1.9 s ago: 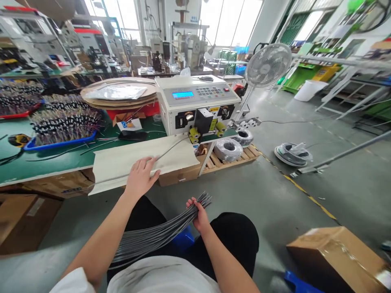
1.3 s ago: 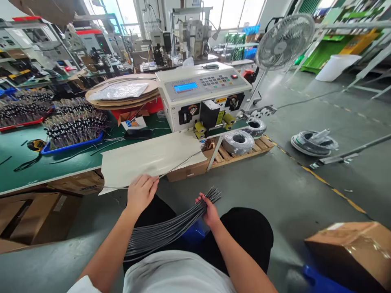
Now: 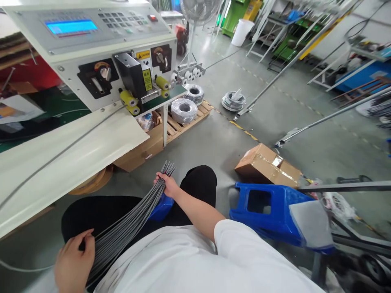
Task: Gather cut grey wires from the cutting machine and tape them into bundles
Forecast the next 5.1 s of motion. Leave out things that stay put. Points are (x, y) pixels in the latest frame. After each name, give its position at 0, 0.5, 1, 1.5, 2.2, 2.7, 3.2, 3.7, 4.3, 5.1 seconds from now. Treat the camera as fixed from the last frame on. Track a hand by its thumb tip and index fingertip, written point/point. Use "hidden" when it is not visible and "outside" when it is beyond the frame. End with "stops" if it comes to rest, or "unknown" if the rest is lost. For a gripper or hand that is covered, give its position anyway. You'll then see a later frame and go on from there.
bundle of cut grey wires: (131, 221) (133, 220) (132, 222) (134, 219) (141, 212) (129, 225) (135, 221) (132, 223) (135, 221) (137, 216)
single grey wire: (60, 153) (60, 153) (30, 179) (44, 179) (92, 234) (59, 259) hidden hidden hidden hidden
single grey wire: hidden hidden hidden hidden hidden (54, 165) (54, 165) (54, 165) (75, 166) (102, 228)
left hand: (88, 237)/(91, 230) (102, 197)/(103, 186) (100, 169)/(74, 149) (97, 174)/(85, 155) (138, 208)/(138, 208) (95, 236)/(96, 228) unknown

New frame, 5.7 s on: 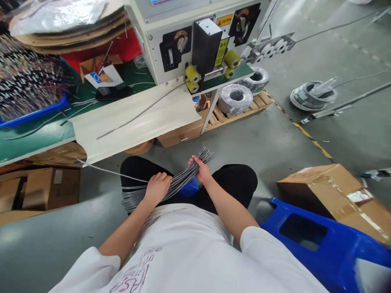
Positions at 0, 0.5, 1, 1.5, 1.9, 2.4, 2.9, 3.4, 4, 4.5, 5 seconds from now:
bundle of cut grey wires: (173, 186) (164, 191) (167, 189) (167, 188) (168, 187) (172, 186) (171, 185) (167, 189) (168, 188) (175, 185) (177, 182)
single grey wire: (144, 181) (115, 190) hidden hidden hidden hidden hidden hidden hidden hidden hidden
single grey wire: (142, 113) (142, 113) (142, 113) (138, 135) (142, 140) (143, 183) (141, 180) (125, 189) hidden hidden hidden
single grey wire: hidden hidden hidden hidden hidden hidden (159, 110) (159, 110) (159, 110) (111, 127) (119, 140)
left hand: (170, 181)/(171, 180) (135, 181)/(134, 177) (157, 166)/(159, 160) (159, 137)/(150, 115) (150, 144)/(145, 135) (170, 179)/(169, 180) (164, 179)/(164, 176) (137, 185)/(136, 190) (149, 149)/(147, 137) (155, 138)/(145, 115) (152, 141)/(143, 130)

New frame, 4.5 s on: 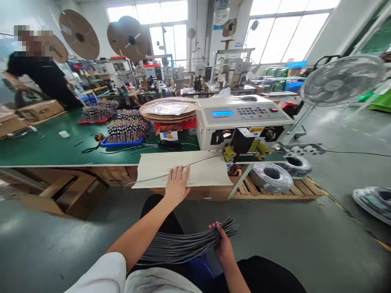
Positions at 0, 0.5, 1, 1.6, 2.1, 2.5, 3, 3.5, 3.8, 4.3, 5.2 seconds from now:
bundle of cut grey wires: (186, 247) (189, 243) (182, 241) (190, 240) (189, 242) (186, 243) (185, 245) (182, 245) (177, 244) (186, 244) (180, 245)
single grey wire: (176, 171) (176, 179) (165, 221) (167, 226) (153, 222) (144, 227) hidden hidden hidden hidden hidden
single grey wire: hidden hidden hidden (173, 171) (173, 171) (173, 171) (174, 176) (177, 181) (176, 211) (170, 221) (176, 222)
left hand: (188, 186)/(188, 167) (186, 187)/(183, 176) (180, 226)/(180, 226) (188, 235)/(185, 238) (175, 230)/(174, 228) (155, 223)/(157, 224) (188, 190)/(188, 173) (180, 189)/(181, 177) (174, 215)/(180, 209) (187, 237)/(189, 233) (181, 207)/(187, 198)

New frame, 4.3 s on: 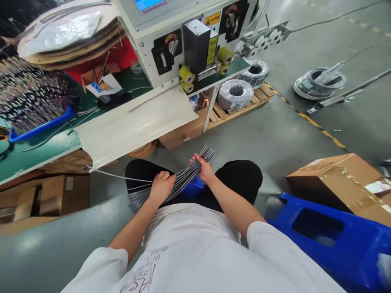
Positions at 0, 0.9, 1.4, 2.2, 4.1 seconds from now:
bundle of cut grey wires: (175, 185) (171, 188) (171, 187) (171, 187) (168, 190)
single grey wire: (154, 97) (154, 97) (135, 141) (145, 145) hidden
left hand: (174, 180)/(175, 176) (157, 162)/(158, 153) (156, 138)/(147, 120) (151, 147)/(150, 141) (147, 176)/(146, 174)

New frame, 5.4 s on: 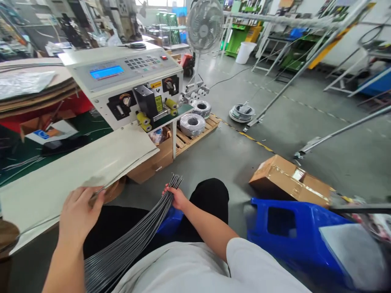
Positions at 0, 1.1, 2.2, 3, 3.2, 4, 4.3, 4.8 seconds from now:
bundle of cut grey wires: (137, 238) (150, 219) (147, 225) (145, 227) (143, 229) (146, 225) (140, 230) (142, 230)
single grey wire: (92, 195) (137, 220) hidden hidden hidden hidden hidden hidden
single grey wire: hidden (79, 182) (79, 182) (88, 187) (95, 196) (125, 230) (116, 230) hidden
left hand: (103, 192)/(102, 189) (149, 216)/(149, 216) (123, 175)/(111, 157) (105, 192)/(99, 176) (104, 201)/(106, 194) (150, 213)/(152, 211) (132, 202)/(136, 194) (121, 181)/(108, 164)

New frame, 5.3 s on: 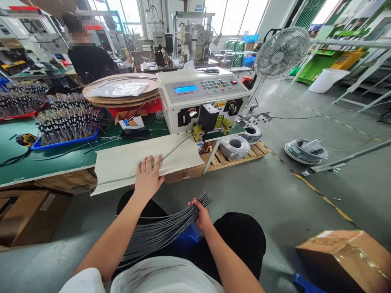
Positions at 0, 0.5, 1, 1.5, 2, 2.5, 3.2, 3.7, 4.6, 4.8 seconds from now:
bundle of cut grey wires: (164, 230) (164, 230) (167, 227) (171, 226) (164, 230) (160, 235) (167, 230) (166, 230) (161, 231) (160, 233)
single grey wire: (147, 169) (147, 166) (153, 206) (148, 217) (123, 227) hidden hidden hidden hidden hidden
single grey wire: hidden hidden hidden (166, 169) (166, 169) (166, 169) (144, 175) (146, 178) (144, 220) hidden
left hand: (162, 174)/(160, 156) (164, 175)/(161, 158) (166, 206)/(168, 202) (173, 219)/(172, 219) (137, 219)/(133, 216) (146, 214)/(141, 219) (166, 174)/(161, 156) (157, 180)/(156, 172) (158, 222)/(156, 217) unknown

